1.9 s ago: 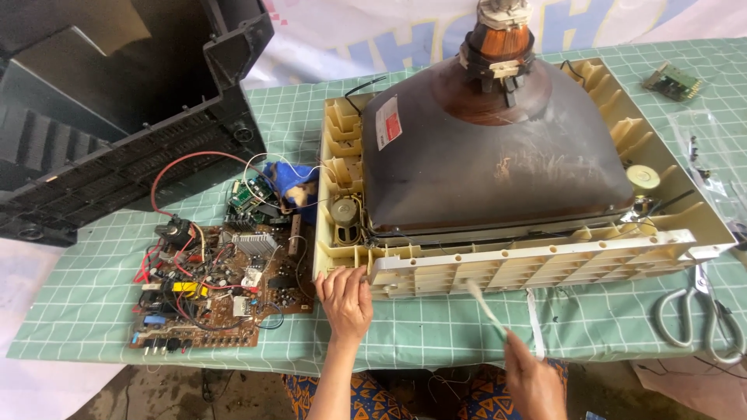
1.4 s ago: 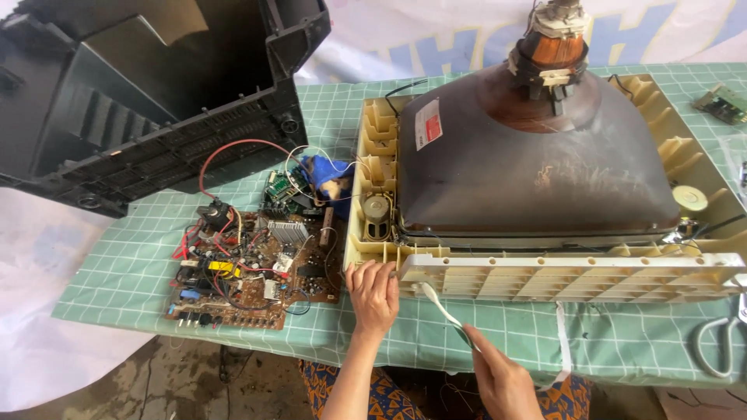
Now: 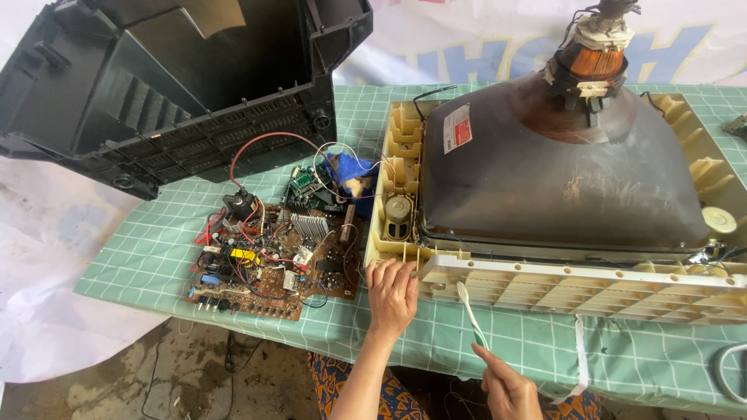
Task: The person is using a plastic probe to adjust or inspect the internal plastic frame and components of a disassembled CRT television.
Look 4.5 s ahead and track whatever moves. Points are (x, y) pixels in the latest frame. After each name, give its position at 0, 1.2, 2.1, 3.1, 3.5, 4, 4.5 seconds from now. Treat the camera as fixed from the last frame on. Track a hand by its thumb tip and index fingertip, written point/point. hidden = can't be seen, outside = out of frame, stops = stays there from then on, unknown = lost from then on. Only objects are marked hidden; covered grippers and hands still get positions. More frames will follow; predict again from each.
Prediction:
white and green toothbrush: (480, 335) (483, 344) (489, 343) (392, 334) (400, 333) (409, 345) (395, 327)
left hand: (414, 280)/(414, 265) (415, 279)/(414, 263) (415, 279)/(414, 261) (391, 335)/(405, 340) (402, 331)/(413, 336) (411, 346)/(417, 359) (399, 331)/(403, 345)
right hand: (493, 369)/(477, 344) (492, 373)/(479, 352) (502, 375)/(486, 354) (534, 315)/(546, 304) (528, 264)/(532, 254) (528, 264)/(527, 261) (528, 265)/(528, 264)

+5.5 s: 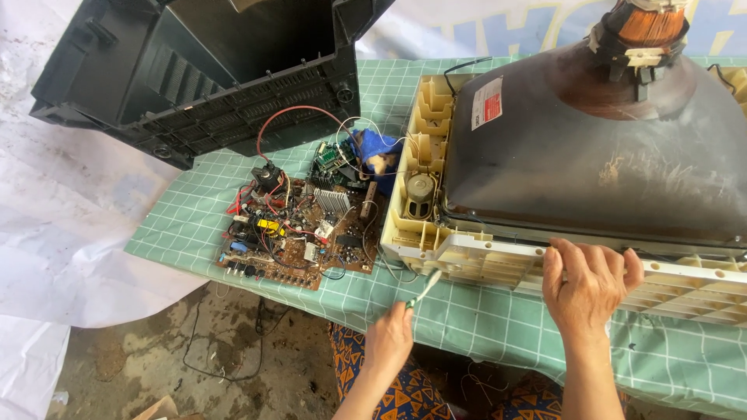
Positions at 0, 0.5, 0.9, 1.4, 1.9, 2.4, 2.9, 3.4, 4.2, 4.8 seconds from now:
white and green toothbrush: (410, 304) (405, 300) (394, 300) (406, 306) (409, 305) (428, 313) (426, 327) (498, 346) (502, 342) (535, 352)
left hand: (408, 310)/(406, 314) (405, 305)/(399, 299) (393, 305)/(389, 298) (406, 314)/(404, 310) (412, 313)/(408, 313) (430, 318)/(431, 327) (427, 333)/(429, 346) (492, 336)/(498, 337) (469, 241)/(472, 232) (470, 242)/(471, 231)
right hand: (554, 248)/(553, 247) (555, 250)/(554, 248) (554, 249)/(553, 247) (556, 248)/(554, 247) (556, 249)/(555, 247) (558, 249)/(557, 246) (547, 294)/(555, 277) (499, 374)/(490, 359) (508, 359)/(496, 351) (537, 371)/(532, 363)

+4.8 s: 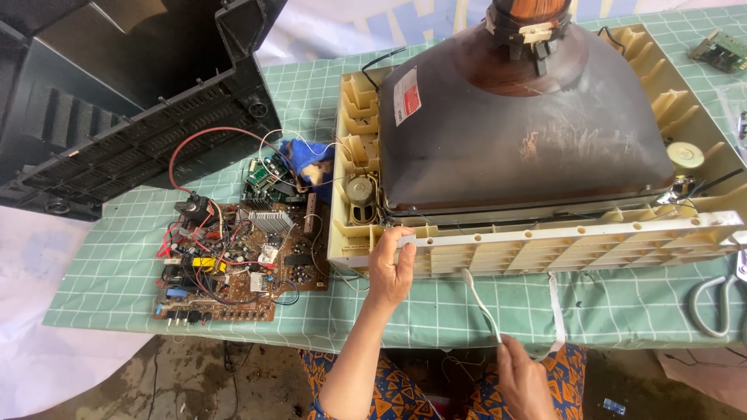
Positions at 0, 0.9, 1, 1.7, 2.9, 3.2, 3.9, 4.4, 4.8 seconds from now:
white and green toothbrush: (496, 331) (495, 333) (501, 331) (490, 331) (538, 329) (528, 328) (538, 333) (589, 322) (590, 313)
right hand: (501, 350)/(496, 342) (506, 353)/(489, 357) (510, 351)/(494, 356) (502, 350)/(483, 357) (545, 347)/(522, 355) (536, 349)/(515, 354) (547, 350)/(521, 357) (594, 349)/(569, 348) (606, 349)/(599, 318)

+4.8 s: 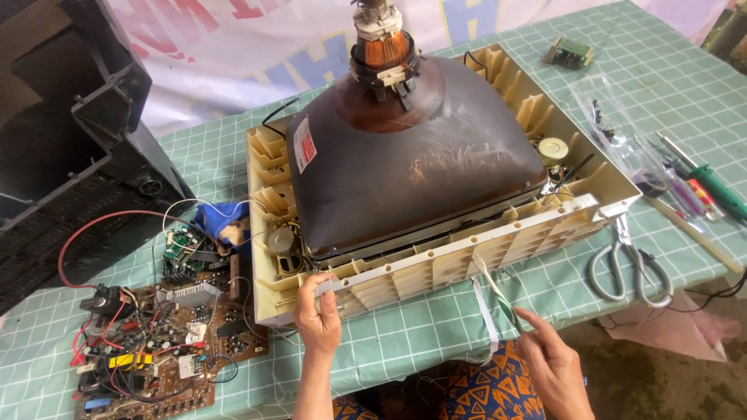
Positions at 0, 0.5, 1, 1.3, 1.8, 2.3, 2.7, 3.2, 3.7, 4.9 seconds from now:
white and green toothbrush: (508, 308) (528, 317) (521, 317) (538, 316) (539, 316) (545, 318) (520, 323) (531, 322) (559, 304) (564, 308)
right hand: (527, 339)/(516, 311) (544, 343)/(528, 315) (527, 331)/(523, 321) (544, 328)/(540, 318) (549, 327)/(544, 316) (556, 333)/(551, 321) (535, 338)/(525, 328) (549, 338)/(536, 328) (575, 319)/(566, 307) (575, 317)/(567, 307)

